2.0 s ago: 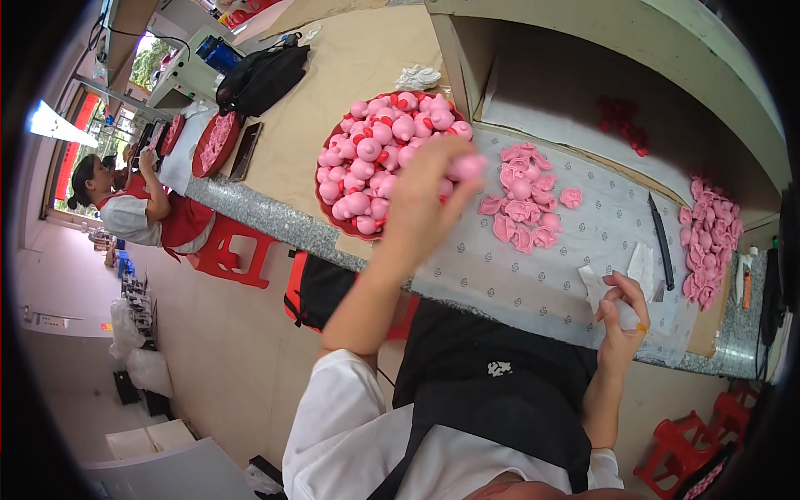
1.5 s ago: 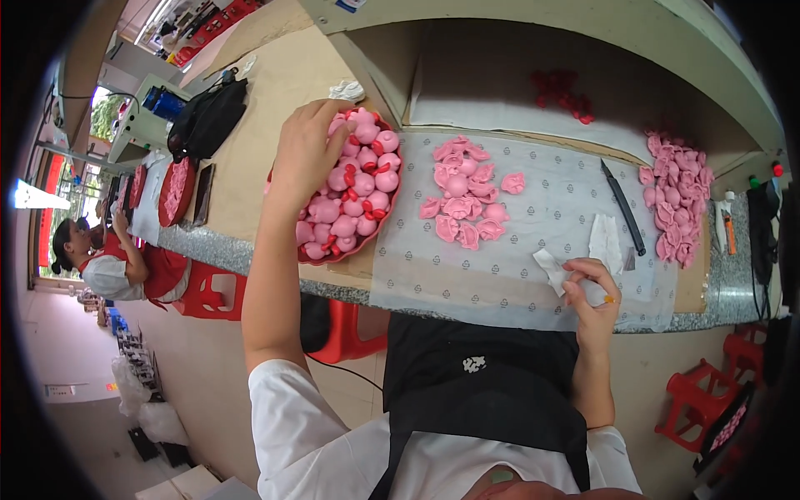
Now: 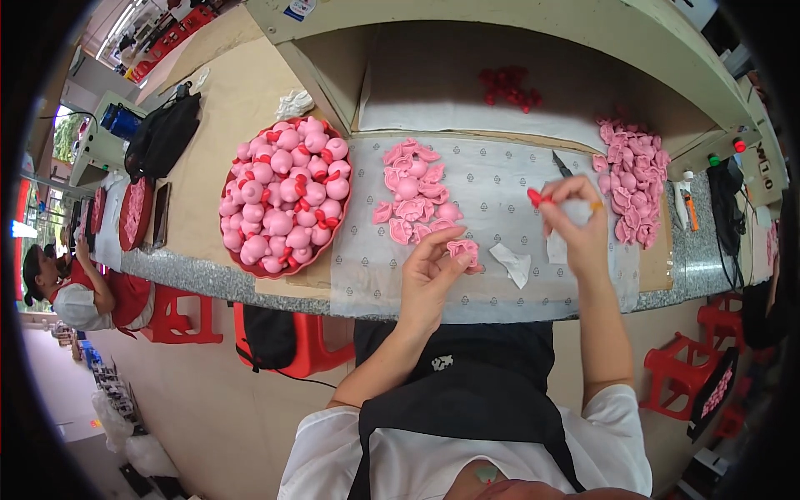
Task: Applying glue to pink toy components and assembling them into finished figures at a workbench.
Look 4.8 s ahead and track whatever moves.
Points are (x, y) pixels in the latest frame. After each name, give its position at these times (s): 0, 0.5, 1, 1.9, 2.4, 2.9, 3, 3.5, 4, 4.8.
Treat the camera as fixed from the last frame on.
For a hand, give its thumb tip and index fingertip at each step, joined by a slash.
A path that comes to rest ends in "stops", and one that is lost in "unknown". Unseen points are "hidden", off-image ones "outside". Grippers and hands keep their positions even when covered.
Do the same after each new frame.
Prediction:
translucent glue bottle with orange nozzle: (576, 211) (524, 280) (531, 286) (524, 287) (527, 293) (530, 290) (530, 292) (538, 300) (553, 280) (556, 280)
pink toy half shell: (464, 252) (477, 261) (491, 273) (495, 279) (498, 281) hidden hidden hidden (522, 274) (525, 279)
red toy feet piece: (538, 197) (495, 262) (504, 273) (503, 279) (507, 282) (510, 282) (512, 283) (521, 289) (533, 272) (523, 292)
left hand: (466, 256)/(462, 232) (479, 270)/(476, 249) (486, 279)/(487, 261) (490, 282)/(489, 272) (493, 281)/(494, 271) (504, 276)/(477, 283) (507, 277)/(480, 284) (519, 283)/(493, 284) (506, 272)/(498, 254) (506, 297)/(511, 265)
right hand: (543, 206)/(557, 197) (495, 272)/(504, 250) (496, 284)/(500, 260) (494, 289)/(497, 268) (497, 294)/(500, 278) (502, 295)/(500, 279) (502, 295)/(501, 280) (510, 298)/(514, 283) (523, 281)/(525, 267) (535, 283)/(527, 278)

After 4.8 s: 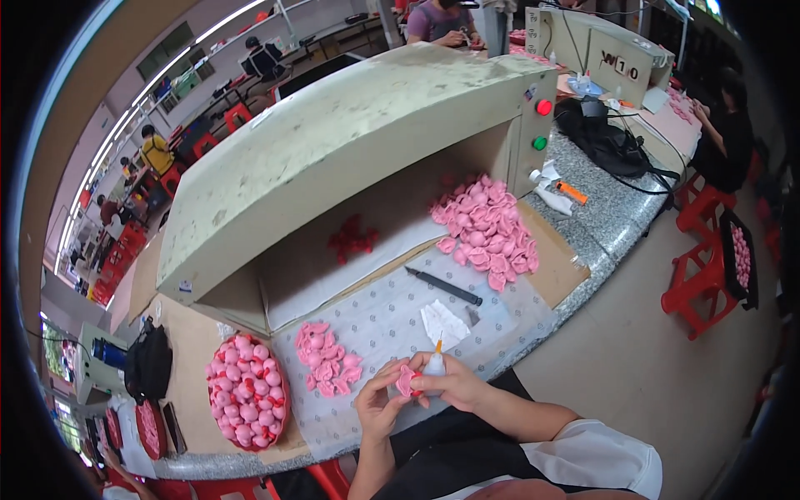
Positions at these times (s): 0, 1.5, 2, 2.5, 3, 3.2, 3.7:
translucent glue bottle with orange nozzle: (435, 366) (438, 365) (452, 357) (450, 356) (424, 405) (423, 408) hidden
pink toy half shell: (406, 381) (371, 364) (385, 372) (389, 392) stops
red toy feet piece: (416, 389) (371, 375) (388, 382) (390, 404) stops
left hand: (409, 398)/(397, 375) (353, 372)/(360, 355) (369, 382)/(371, 357) (372, 400)/(383, 374) (379, 402)/(389, 376) stops
right hand: (415, 379)/(411, 378) (423, 376)/(415, 350) (455, 369)/(450, 345) (448, 370)/(458, 339) (412, 425)/(424, 392) (410, 427)/(420, 396) unknown

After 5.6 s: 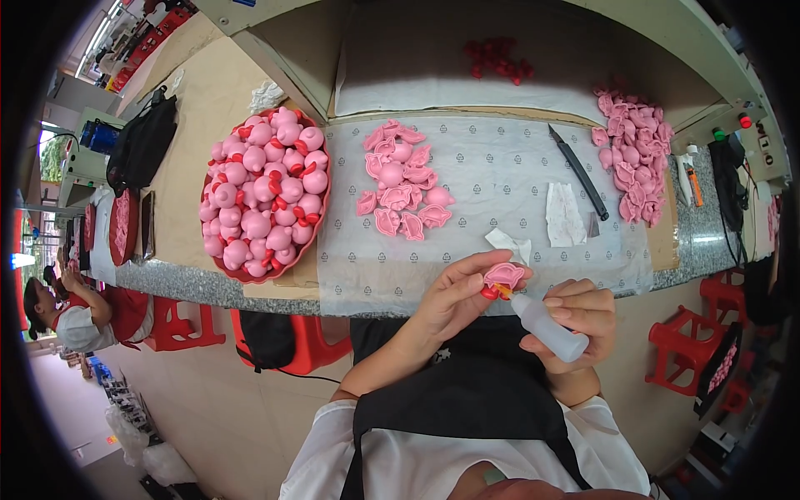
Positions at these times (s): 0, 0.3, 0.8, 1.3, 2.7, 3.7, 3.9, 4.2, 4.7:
translucent glue bottle with orange nozzle: (550, 329) (551, 330) (551, 331) (554, 333) (564, 331) (573, 325) (569, 324) stops
right hand: (507, 344)/(557, 313) (508, 347)/(555, 318) (507, 347)/(557, 319) (510, 347)/(560, 322) (519, 341)/(569, 318) (537, 339)/(581, 311) (531, 337)/(575, 310) stops

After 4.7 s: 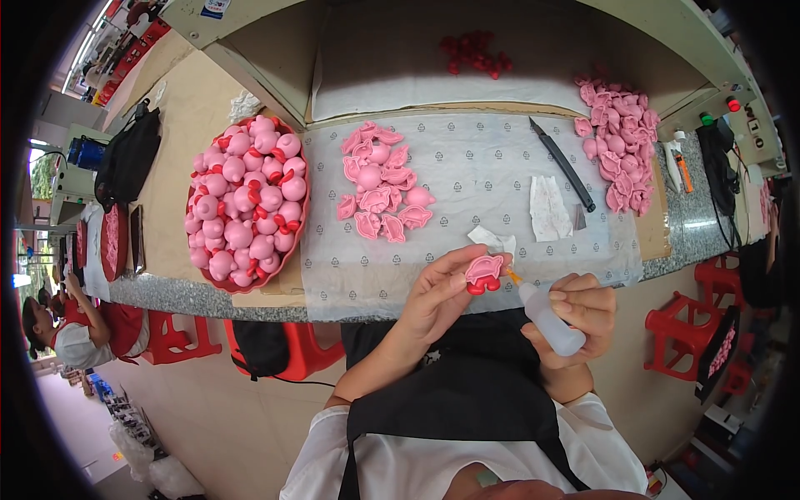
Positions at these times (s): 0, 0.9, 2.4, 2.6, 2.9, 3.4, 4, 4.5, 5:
translucent glue bottle with orange nozzle: (551, 320) (545, 323) (556, 323) (554, 320) (562, 324) (543, 329) (536, 332) (538, 330) (532, 326)
right hand: (514, 332)/(557, 307) (501, 331)/(549, 309) (521, 339)/(566, 306) (521, 337)/(564, 304) (520, 339)/(572, 308) (506, 346)/(549, 315) (497, 350)/(541, 318) (499, 347)/(545, 315) (490, 342)/(537, 314)

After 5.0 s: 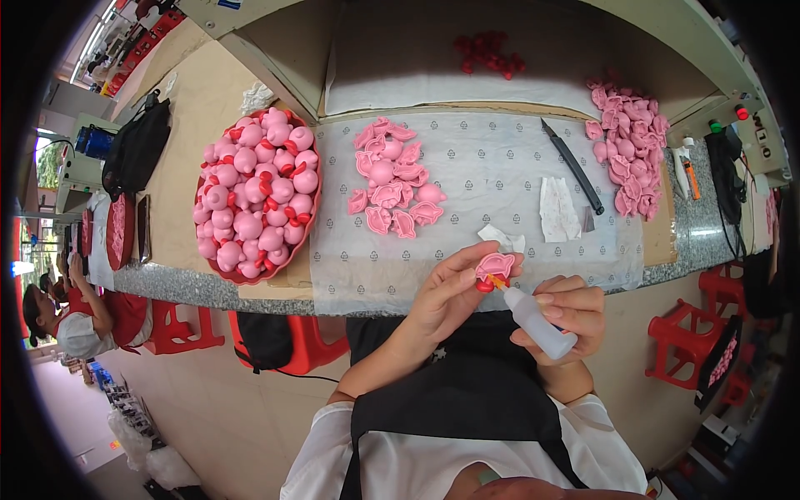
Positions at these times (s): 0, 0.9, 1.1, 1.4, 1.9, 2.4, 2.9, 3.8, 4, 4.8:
translucent glue bottle with orange nozzle: (541, 325) (640, 185) (631, 143) (598, 118) (593, 131) (549, 193) (549, 280) (550, 275) (550, 272) (530, 278)
pink toy half shell: hidden (476, 253) (467, 252) (464, 250) (463, 248) (462, 246) (487, 259) (497, 276) (504, 277) (492, 285)
red toy feet piece: hidden (477, 271) (469, 270) (467, 268) (466, 266) (464, 264) (481, 280) (499, 294) (502, 295) (488, 301)
pink toy half shell: hidden hidden hidden hidden hidden (520, 187) (497, 272) (508, 277) (513, 277) (495, 280)
right hand: (499, 340)/(547, 313) (631, 196)/(636, 166) (621, 154)/(625, 133) (590, 128)/(601, 108) (592, 137)/(595, 120) (530, 202)/(524, 178) (512, 285)/(499, 256) (515, 300)/(503, 258) (515, 296)/(506, 263) (502, 295)/(485, 275)

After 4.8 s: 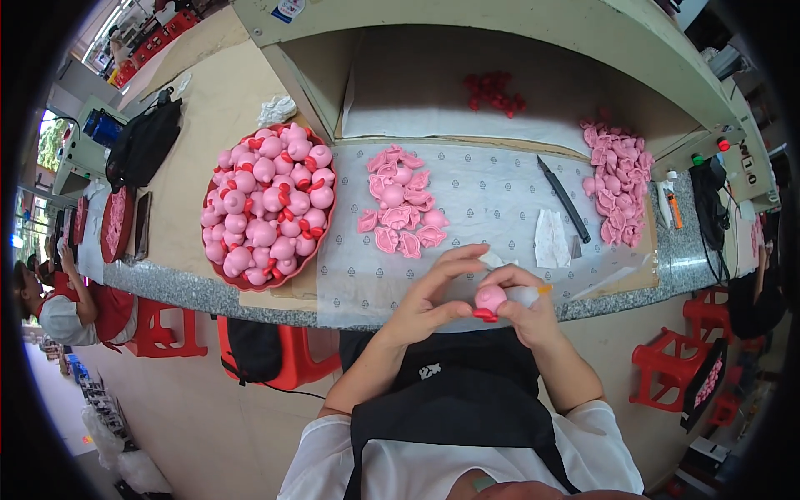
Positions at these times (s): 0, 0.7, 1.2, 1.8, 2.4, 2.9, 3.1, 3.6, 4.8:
small crumpled white tissue: (492, 259) (492, 259) (492, 259) (492, 259) (492, 259) (492, 259) (492, 259) (492, 259) (469, 285)
translucent glue bottle with orange nozzle: (522, 295) (529, 318) (529, 315) (575, 225) (659, 253) (546, 293) (533, 294) (531, 293) (509, 287)
pink toy half shell: (489, 301) (495, 305) (497, 302) (452, 271) (459, 266) (484, 276) (479, 287) (481, 292) (464, 287)
red toy feet piece: (485, 315) (475, 300) (480, 296) (447, 279) (458, 274) (464, 270) (464, 274) (464, 284) hidden
pink toy half shell: (491, 296) (497, 300) (500, 297) (454, 266) (461, 262) (485, 272) (479, 283) (482, 289) (467, 285)
black craft knife: (564, 199) (564, 199) (564, 199) (556, 193) (650, 232) stops
left hand: (476, 328)/(490, 288) (489, 310)/(491, 293) (490, 305)/(493, 291) (435, 263)/(447, 247) (438, 257)/(452, 243) (463, 278)/(472, 257) (460, 292)/(468, 274) (469, 304)/(473, 274) (451, 281)/(470, 267)
right hand: (498, 310)/(481, 293) (487, 319)/(505, 291) (489, 315)/(509, 293) (569, 228)/(579, 213) (654, 250)/(661, 246) (505, 292)/(519, 270) (486, 297)/(498, 278) (494, 301)/(499, 285) (467, 296)/(471, 274)

